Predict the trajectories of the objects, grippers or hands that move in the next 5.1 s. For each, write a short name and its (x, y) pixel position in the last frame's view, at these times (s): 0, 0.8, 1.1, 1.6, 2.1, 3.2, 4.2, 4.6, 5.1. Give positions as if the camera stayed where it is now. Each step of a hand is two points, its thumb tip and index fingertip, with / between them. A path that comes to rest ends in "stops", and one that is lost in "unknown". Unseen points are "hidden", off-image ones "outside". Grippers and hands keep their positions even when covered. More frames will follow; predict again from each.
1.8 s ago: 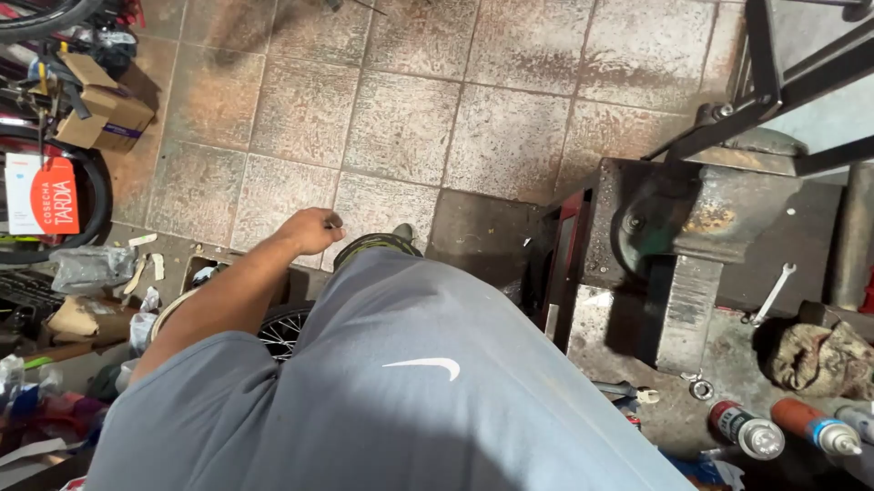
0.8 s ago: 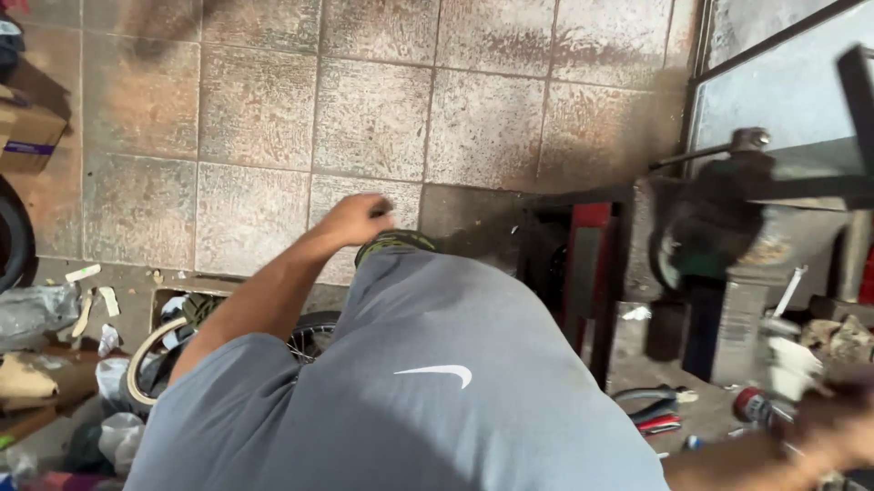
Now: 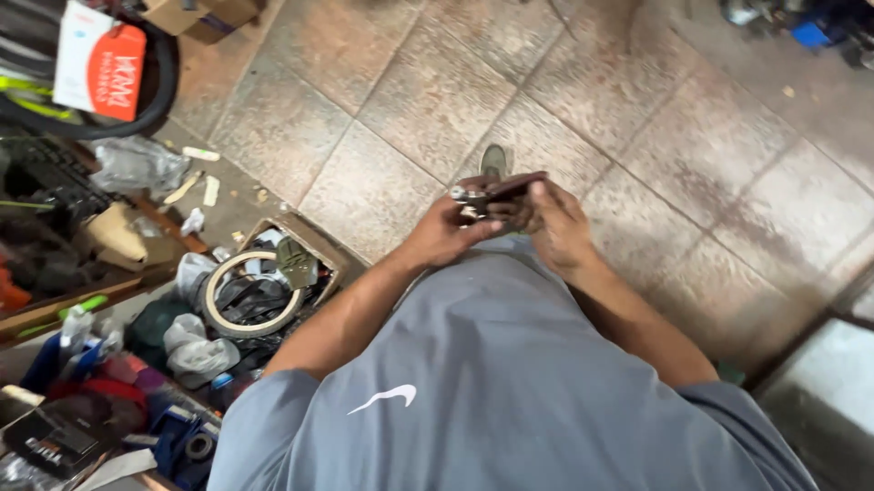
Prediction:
metal chain breaker tool with T-handle: (489, 195) (209, 25) outside outside outside outside outside outside outside
left hand: (500, 224)/(493, 197) (215, 43)/(219, 30) outside outside outside outside outside outside outside
right hand: (525, 171)/(506, 188) outside outside outside outside outside outside outside outside

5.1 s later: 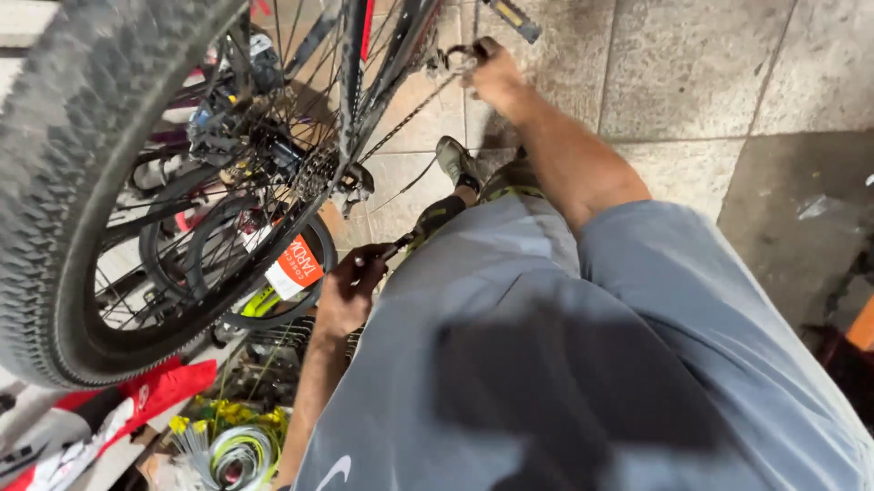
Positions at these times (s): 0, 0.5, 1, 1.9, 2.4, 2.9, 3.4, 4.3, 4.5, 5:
metal chain breaker tool with T-handle: (382, 255) (400, 204) (425, 156) (472, 65) (467, 68) (465, 80) (468, 63) (464, 73) (460, 83) (466, 85)
silver front derailleur: (453, 59) (425, 90) (441, 82) (441, 94) stops
bicycle chain: (414, 110) (382, 134) (402, 129) (420, 113) (421, 111) (421, 120) (421, 109) (417, 116) stops
left hand: (380, 262)/(387, 247) (403, 204)/(401, 218) (412, 92)/(411, 85) (451, 56)/(455, 50) (448, 60)/(452, 60) (450, 65)/(453, 65) (448, 50)/(455, 48) (441, 58)/(448, 57) (457, 91)/(454, 47) (439, 81)/(456, 59)
right hand: (462, 80)/(468, 49) (408, 81)/(415, 71) (445, 74)/(454, 71) (451, 92)/(484, 41) (453, 92)/(484, 45) (453, 99)/(462, 64) (457, 81)/(457, 60) (458, 88)/(456, 74) (456, 92)/(457, 73) (460, 96)/(461, 81)

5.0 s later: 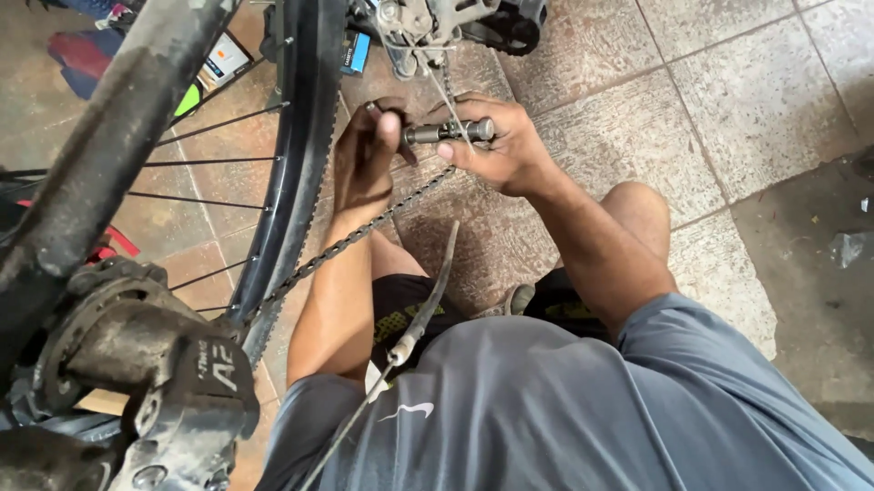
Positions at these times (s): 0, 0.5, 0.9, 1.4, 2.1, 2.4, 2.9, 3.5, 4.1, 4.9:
metal chain breaker tool with T-handle: (442, 132) (437, 130) (431, 123) (430, 125) (413, 127) stops
bicycle chain: (371, 224) (370, 219) (362, 224) (366, 231) (365, 225) (351, 229) (351, 232) (354, 229) (352, 235) (343, 237)
left hand: (389, 123)/(406, 112) (405, 147)/(394, 102) (438, 122)/(440, 70) (450, 145)/(453, 102) (435, 144)/(419, 100) (432, 142)/(436, 115) (434, 145)/(430, 116) (441, 152)/(433, 120) (436, 142)/(437, 131) (407, 151)/(417, 134)
right hand: (439, 153)/(430, 131) (430, 151)/(428, 125) (430, 163)/(419, 105) (434, 174)/(443, 99) (459, 123)/(483, 141) (453, 109)/(481, 159) (448, 149)/(456, 128) (448, 136)/(463, 131) (446, 108)/(478, 158) (398, 158)/(384, 119)

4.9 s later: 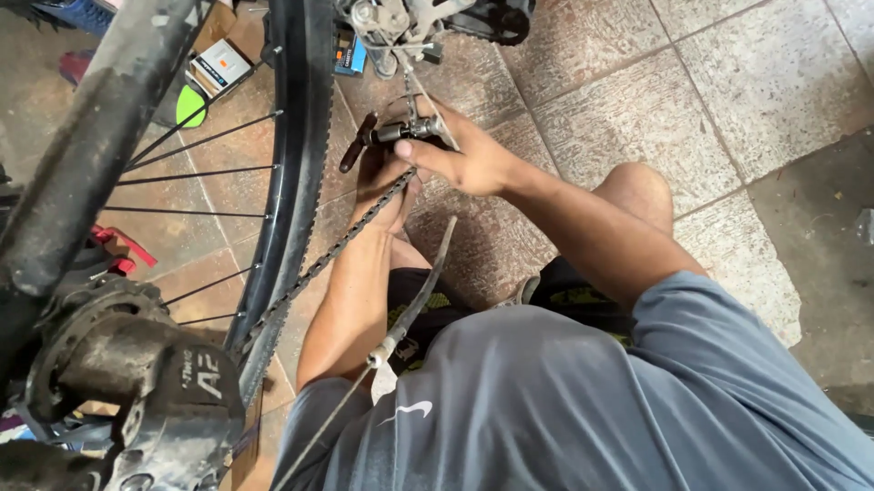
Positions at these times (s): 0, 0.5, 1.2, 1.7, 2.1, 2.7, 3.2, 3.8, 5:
metal chain breaker tool with T-handle: (408, 130) (414, 129) (417, 127) (423, 124) (421, 127) (429, 129) (407, 132) (415, 128) (406, 135)
bicycle chain: (348, 237) (354, 232) (352, 228) (357, 220) (357, 221) (360, 224) (342, 235) (337, 237) (341, 251)
left hand: (408, 149)/(417, 131) (344, 134)/(383, 117) (327, 153)/(361, 118) (349, 129)/(396, 116) (379, 147)/(389, 131) (417, 163)/(388, 155) (365, 114)/(378, 133) (356, 90)/(384, 121) (351, 139)/(368, 111)
right hand: (398, 157)/(383, 119) (410, 153)/(409, 155) (419, 147)/(402, 134) (426, 143)/(405, 129) (422, 151)/(419, 145) (431, 150)/(425, 136) (408, 154)/(426, 136) (401, 149)/(416, 154) (397, 155)/(373, 145)

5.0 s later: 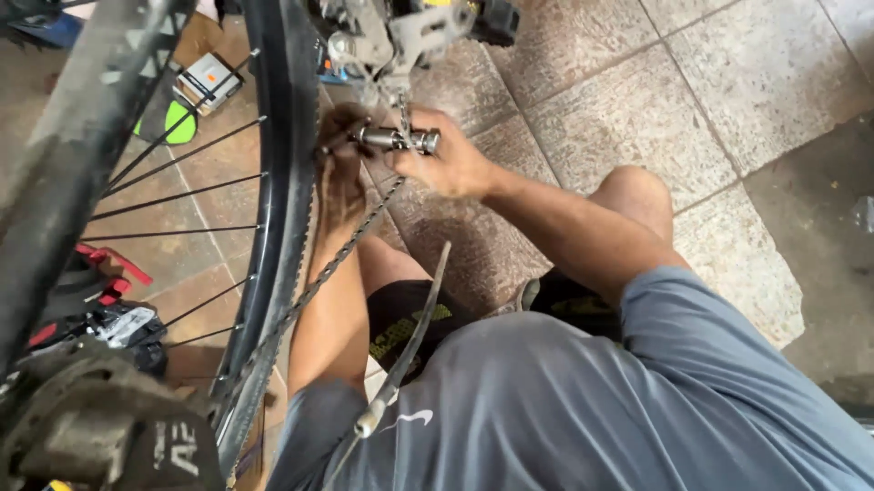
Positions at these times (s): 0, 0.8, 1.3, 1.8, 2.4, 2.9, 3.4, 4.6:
metal chain breaker tool with T-handle: (396, 139) (419, 130) stops
bicycle chain: (335, 262) (363, 230) (365, 232) (369, 236) (369, 242) (365, 236) stops
left hand: (339, 146)/(355, 116) (385, 151)/(369, 135) (363, 144)/(389, 138) (391, 165)/(382, 136) (373, 151)/(384, 152) (390, 159)/(381, 157) (399, 158)/(384, 140) (402, 176)/(403, 157)
right hand: (387, 160)/(362, 151) (420, 155)/(398, 140) (425, 152)/(415, 147) (417, 157)/(410, 152) (416, 157)/(392, 142) (421, 155)/(402, 146) (425, 155)/(406, 144) (417, 147)/(416, 153)

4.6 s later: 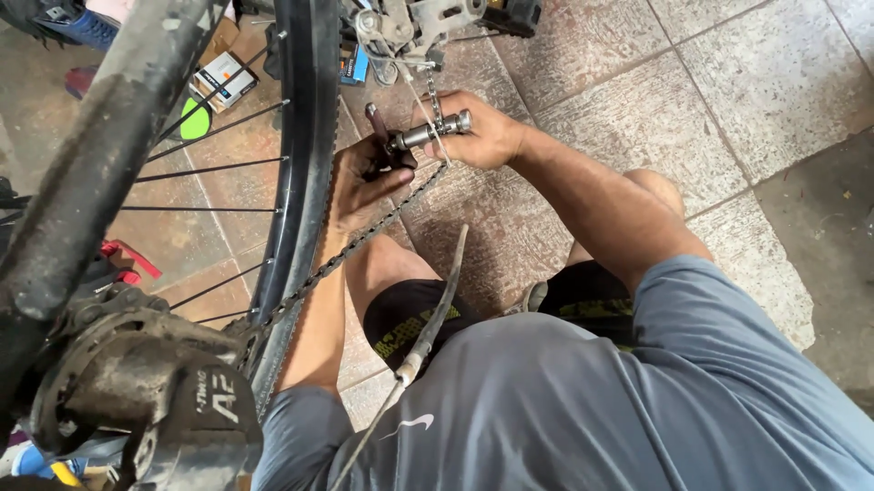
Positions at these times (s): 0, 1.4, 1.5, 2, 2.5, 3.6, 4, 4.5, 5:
metal chain breaker tool with T-handle: (426, 132) (437, 124) (433, 133) (424, 129) (426, 132) (423, 127) (421, 122) (424, 114) (405, 115)
bicycle chain: (371, 229) (364, 228) (363, 238) (353, 234) (359, 235) (367, 223) (364, 228) (362, 224) (369, 224)
left hand: (411, 174)/(413, 156) (397, 151)/(385, 147) (384, 112)/(388, 128) (366, 110)/(374, 131) (397, 169)/(397, 155) (343, 138)/(354, 136) (378, 140)/(386, 136) (427, 161)/(411, 47) (437, 150)/(351, 58)
right hand: (427, 147)/(426, 153) (432, 158)/(442, 157) (432, 162)/(441, 163) (413, 160)/(428, 157) (416, 155)/(428, 156) (413, 149)/(426, 152) (412, 146)/(414, 148) (434, 148)/(439, 103) (442, 128)/(469, 134)

